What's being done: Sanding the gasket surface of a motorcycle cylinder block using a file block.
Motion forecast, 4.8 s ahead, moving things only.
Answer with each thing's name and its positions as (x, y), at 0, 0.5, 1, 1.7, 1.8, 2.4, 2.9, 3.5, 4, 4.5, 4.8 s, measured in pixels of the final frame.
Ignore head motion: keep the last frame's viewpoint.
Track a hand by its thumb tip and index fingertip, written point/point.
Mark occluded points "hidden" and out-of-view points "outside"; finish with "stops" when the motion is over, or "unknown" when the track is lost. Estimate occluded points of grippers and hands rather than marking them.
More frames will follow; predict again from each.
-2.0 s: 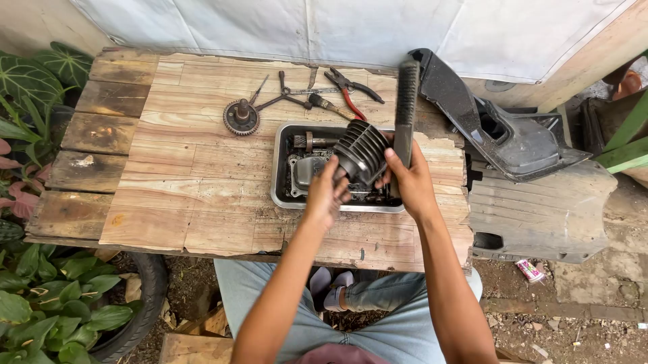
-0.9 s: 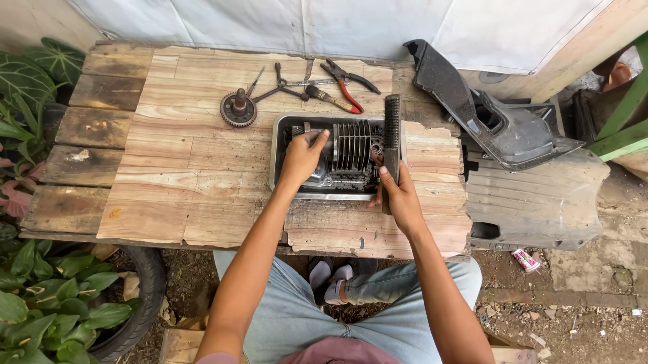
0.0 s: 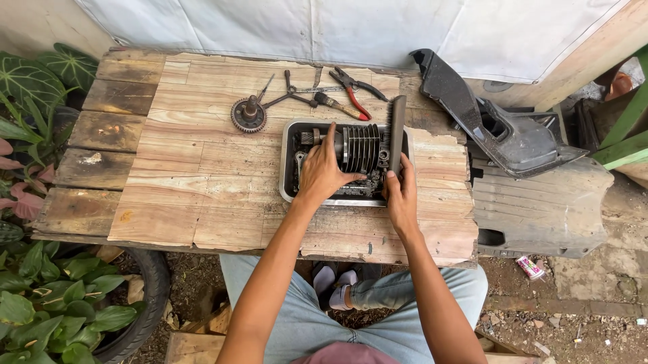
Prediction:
long grey file block: (396, 147) (385, 161) (360, 163) (365, 156) (383, 147) (373, 147) (369, 149) (379, 151) (376, 151) (362, 158) (382, 144)
left hand: (367, 173)/(333, 123) (368, 178)/(341, 132) (365, 175)/(343, 131) (365, 180)/(347, 128) (365, 179)/(353, 129) (369, 171)/(350, 127) (370, 176)/(353, 131) (367, 170)/(349, 130) stops
right hand: (394, 172)/(398, 153) (376, 183)/(396, 158) (357, 193)/(370, 164) (366, 184)/(375, 156) (377, 174)/(391, 145) (369, 173)/(379, 144) (367, 173)/(375, 145) (373, 176)/(385, 147) (378, 176)/(383, 152) (366, 183)/(373, 157) (378, 166)/(388, 141)

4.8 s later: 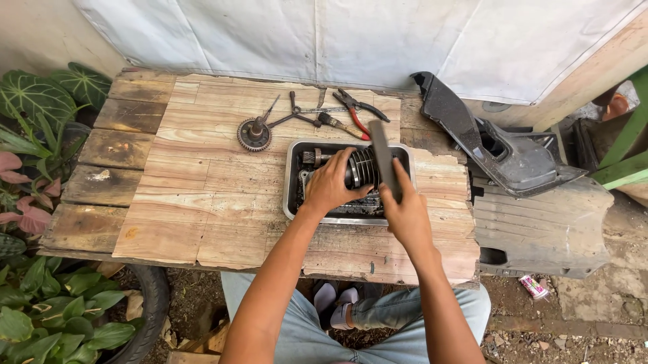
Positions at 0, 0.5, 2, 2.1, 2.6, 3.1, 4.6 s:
long grey file block: (385, 164) (379, 160) (376, 156) (377, 159) (371, 157) (369, 162) (375, 182)
right hand: (381, 186)/(391, 161) (376, 182)/(386, 153) (374, 178)/(383, 151) (375, 184)/(384, 156) (369, 183)/(379, 154) (367, 187)/(378, 158) (370, 211)/(383, 178)

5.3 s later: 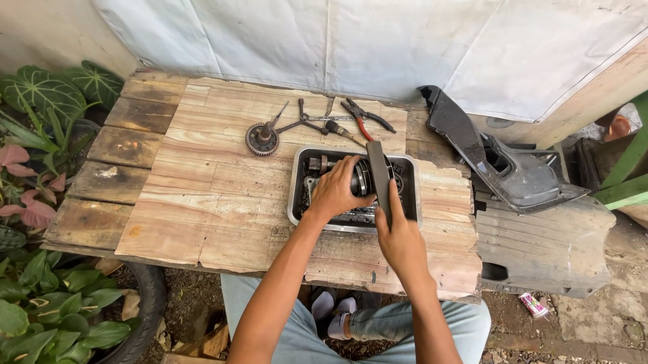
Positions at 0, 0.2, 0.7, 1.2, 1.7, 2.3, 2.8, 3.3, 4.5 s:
long grey file block: (382, 184) (387, 202) (382, 184) (386, 205) (382, 185) (380, 178) (380, 175) (388, 196) (383, 185)
right hand: (377, 211)/(388, 182) (384, 233)/(399, 201) (377, 207)/(389, 180) (379, 232)/(393, 204) (376, 211)/(391, 182) (374, 201)/(388, 175) (376, 195)/(387, 171) (385, 226)/(396, 196) (376, 214)/(389, 181)

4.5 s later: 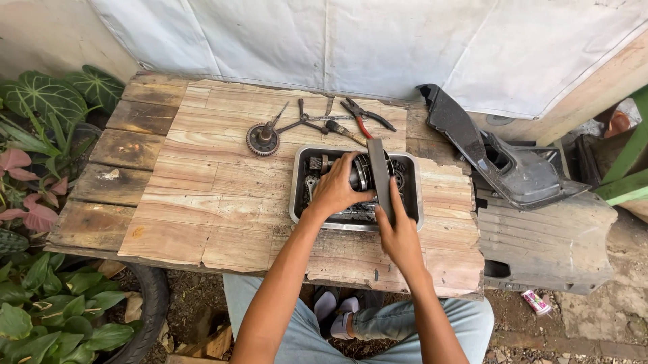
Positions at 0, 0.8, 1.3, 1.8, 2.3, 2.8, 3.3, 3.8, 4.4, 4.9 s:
long grey file block: (382, 182) (386, 207) (373, 154) (385, 190) (384, 191) (372, 160) (389, 214) (382, 172) (371, 154) (390, 200)
right hand: (376, 211)/(388, 178) (382, 230)/(397, 201) (373, 176)/(382, 150) (381, 215)/(392, 187) (379, 216)/(392, 186) (371, 187)/(381, 159) (386, 237)/(398, 210) (379, 196)/(390, 170) (371, 173)/(380, 153) (389, 229)/(402, 201)

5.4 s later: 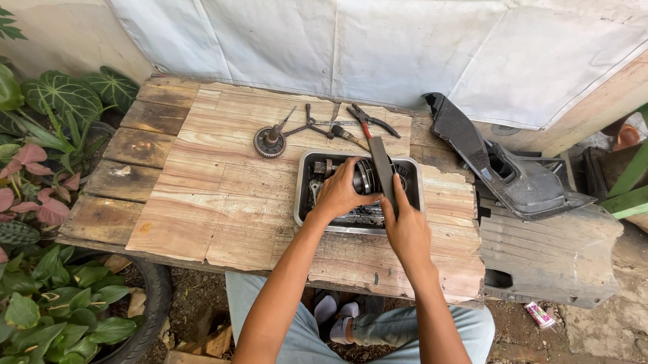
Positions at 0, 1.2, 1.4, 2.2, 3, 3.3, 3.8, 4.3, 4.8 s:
long grey file block: (385, 176) (391, 196) (388, 177) (393, 189) (394, 193) (394, 191) (394, 191) (383, 165) (398, 196)
right hand: (382, 199)/(394, 176) (387, 220)/(399, 194) (383, 201)/(396, 176) (385, 212)/(400, 188) (387, 218)/(399, 193) (392, 213)/(402, 190) (392, 218)/(403, 193) (382, 187)/(391, 165) (397, 223)/(407, 199)

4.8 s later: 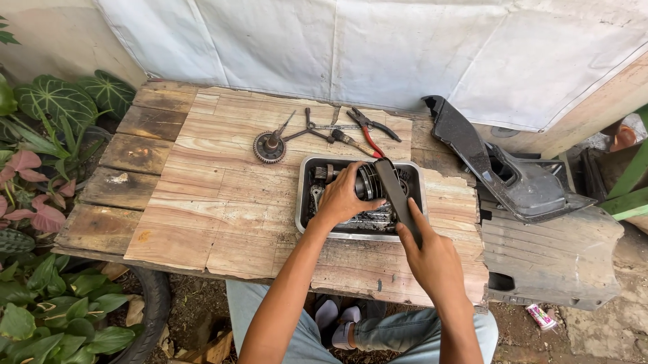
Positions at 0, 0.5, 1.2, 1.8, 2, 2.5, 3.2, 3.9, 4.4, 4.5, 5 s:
long grey file block: (398, 200) (378, 175) (377, 171) (402, 173) (384, 178) (388, 174) (374, 179) (401, 174) (388, 178) (377, 179) (376, 181)
right hand: (398, 227)/(407, 203) (378, 196)/(388, 175) (376, 193)/(385, 171) (396, 202)/(411, 173) (383, 206)/(392, 177) (388, 200)/(395, 174) (373, 207)/(381, 179) (398, 198)/(408, 174) (384, 200)/(391, 175) (376, 206)/(383, 178) (377, 205)/(381, 180)

